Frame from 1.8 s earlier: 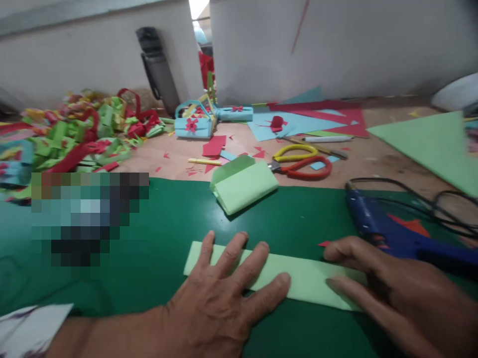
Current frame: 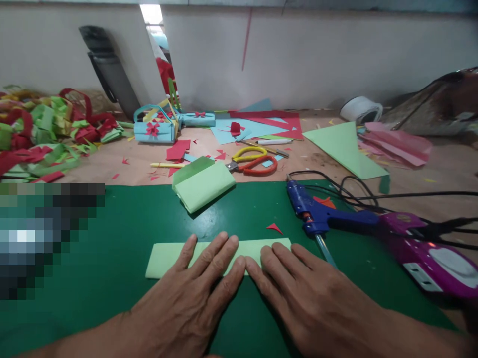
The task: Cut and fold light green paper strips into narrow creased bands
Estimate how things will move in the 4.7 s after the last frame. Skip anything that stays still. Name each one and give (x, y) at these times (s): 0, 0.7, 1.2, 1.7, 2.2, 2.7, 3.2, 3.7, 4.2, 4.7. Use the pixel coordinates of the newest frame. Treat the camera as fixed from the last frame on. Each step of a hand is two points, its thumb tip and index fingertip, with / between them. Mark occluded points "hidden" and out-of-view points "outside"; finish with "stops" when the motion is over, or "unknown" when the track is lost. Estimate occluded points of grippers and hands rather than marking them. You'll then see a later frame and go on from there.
light green folded paper strip: (220, 259) (215, 259) (238, 256) (236, 254) (235, 259) (234, 260) (234, 261) (239, 253) (243, 252) (234, 255)
left hand: outside/(249, 266) outside/(173, 262) (195, 305)/(192, 264) (242, 322)/(232, 272) (237, 348)/(241, 276) (236, 338)/(239, 279) (237, 320)/(244, 277) (238, 283)/(255, 273) (244, 304)/(248, 283) (183, 295)/(199, 286)
right hand: (272, 285)/(249, 262) (324, 304)/(293, 274) (328, 299)/(292, 266) (271, 277)/(256, 267) (277, 287)/(260, 272) (315, 277)/(297, 261) (316, 273)/(299, 262) (289, 269)/(293, 271) (289, 276)/(276, 267) (299, 277)/(282, 271)

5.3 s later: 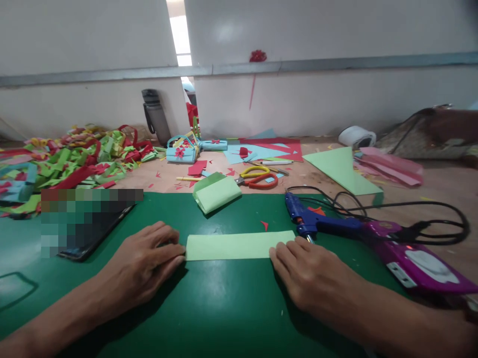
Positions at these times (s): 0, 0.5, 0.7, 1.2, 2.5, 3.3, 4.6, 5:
light green folded paper strip: (240, 246) (250, 238) (245, 241) (231, 249) (229, 218) (209, 244) (221, 247) (218, 247)
slim craft knife: (273, 170) (273, 170) (273, 170) (273, 170) hidden (286, 226) hidden (285, 257)
left hand: (181, 257)/(190, 257) (241, 253)/(241, 254) (227, 251)/(230, 254) (229, 276)/(233, 275) (221, 225)/(228, 233) (207, 252)/(205, 258) (224, 236)/(241, 236) (225, 230)/(238, 234)
right hand: (288, 264)/(281, 266) (281, 259)/(279, 267) (278, 266)/(275, 270) (278, 261)/(278, 269) (263, 164)/(264, 155) (310, 231)/(294, 223) unknown

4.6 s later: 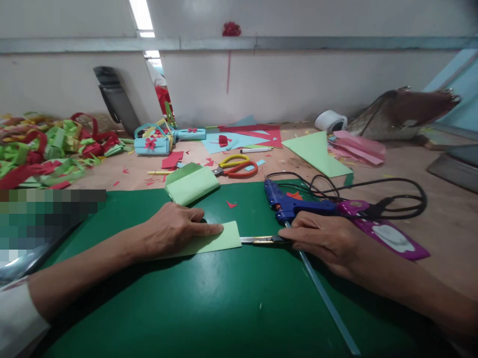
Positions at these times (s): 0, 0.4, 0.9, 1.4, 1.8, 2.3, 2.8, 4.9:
light green folded paper strip: (198, 243) (195, 243) (198, 245) (209, 245) (208, 246) (207, 246) (206, 244) (225, 221)
slim craft knife: hidden (265, 244) (266, 242) (265, 248) (263, 246) (259, 249) (250, 248) hidden
left hand: (202, 231)/(220, 229) (202, 225)/(217, 227) (206, 240)/(227, 235) (208, 241)/(233, 230) (206, 239)/(233, 231) (207, 239)/(234, 232) (206, 238)/(234, 230) (221, 230)/(218, 232)

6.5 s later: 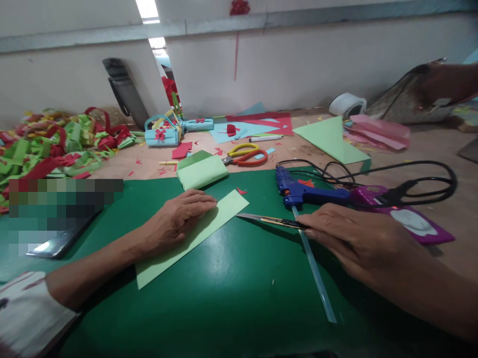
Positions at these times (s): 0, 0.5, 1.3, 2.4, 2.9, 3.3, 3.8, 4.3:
light green folded paper strip: (194, 237) (195, 237) (194, 237) (194, 237) (197, 230) (203, 224) stops
slim craft knife: (272, 221) (274, 220) (274, 218) (266, 215) (272, 198) (271, 195) (283, 185) (279, 188)
left hand: (204, 213)/(223, 208) (205, 213)/(223, 209) (206, 214)/(222, 209) (208, 217)/(225, 207) (216, 243)/(226, 204) (221, 229)/(230, 198) (218, 228)/(233, 203) (217, 228)/(230, 197)
right hand: (313, 233)/(299, 231) (315, 235)/(300, 231) (314, 232)/(300, 228) (296, 224)/(285, 223) (302, 207)/(291, 202) (303, 202)/(289, 196) (316, 189)/(305, 189) (313, 191)/(301, 192)

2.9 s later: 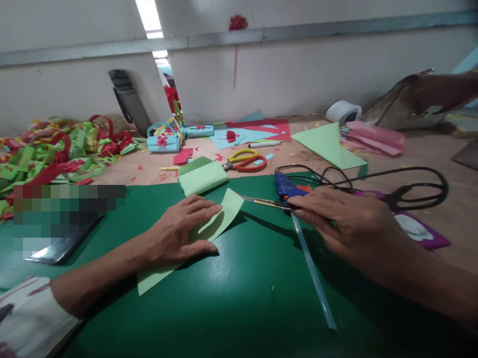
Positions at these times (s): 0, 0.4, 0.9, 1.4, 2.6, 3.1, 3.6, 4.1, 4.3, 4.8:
light green folded paper strip: (198, 236) (204, 230) (208, 230) (206, 229) (207, 230) (199, 242) stops
slim craft knife: (270, 204) (270, 200) (281, 191) (277, 193) (275, 206) (268, 215) (260, 225) (273, 195) (268, 192) (272, 195)
left hand: (217, 248)/(226, 209) (221, 234)/(230, 204) (219, 233)/(233, 208) (218, 234)/(230, 203) (219, 235)/(229, 205) (209, 219)/(230, 203) (211, 216)/(227, 214) (208, 219)/(227, 196) stops
right hand: (299, 212)/(289, 207) (301, 208)/(288, 202) (313, 195)/(303, 195) (310, 196)/(299, 197) (298, 205)/(291, 211) (290, 212)/(283, 215) (277, 221)/(277, 220) (292, 191)/(285, 194) (287, 189)/(281, 191) (287, 191)/(282, 194)

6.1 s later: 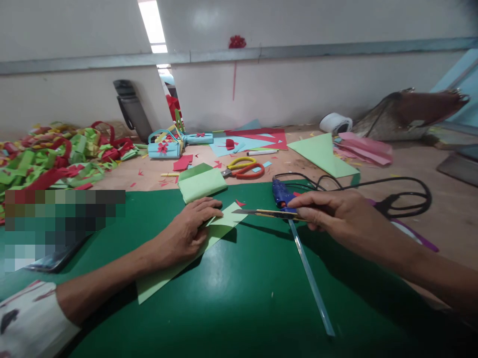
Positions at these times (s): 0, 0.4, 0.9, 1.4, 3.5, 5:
slim craft knife: (269, 213) (264, 217) (253, 235) (249, 237) hidden (203, 273)
left hand: (205, 227)/(226, 218) (207, 226)/(226, 218) (212, 222)/(222, 205) (211, 222)/(222, 221) (195, 236)/(211, 228) (196, 236)/(211, 229)
right hand: (295, 209)/(286, 210) (284, 215)/(278, 219) (268, 245)/(265, 241) (266, 245)/(267, 251) unknown

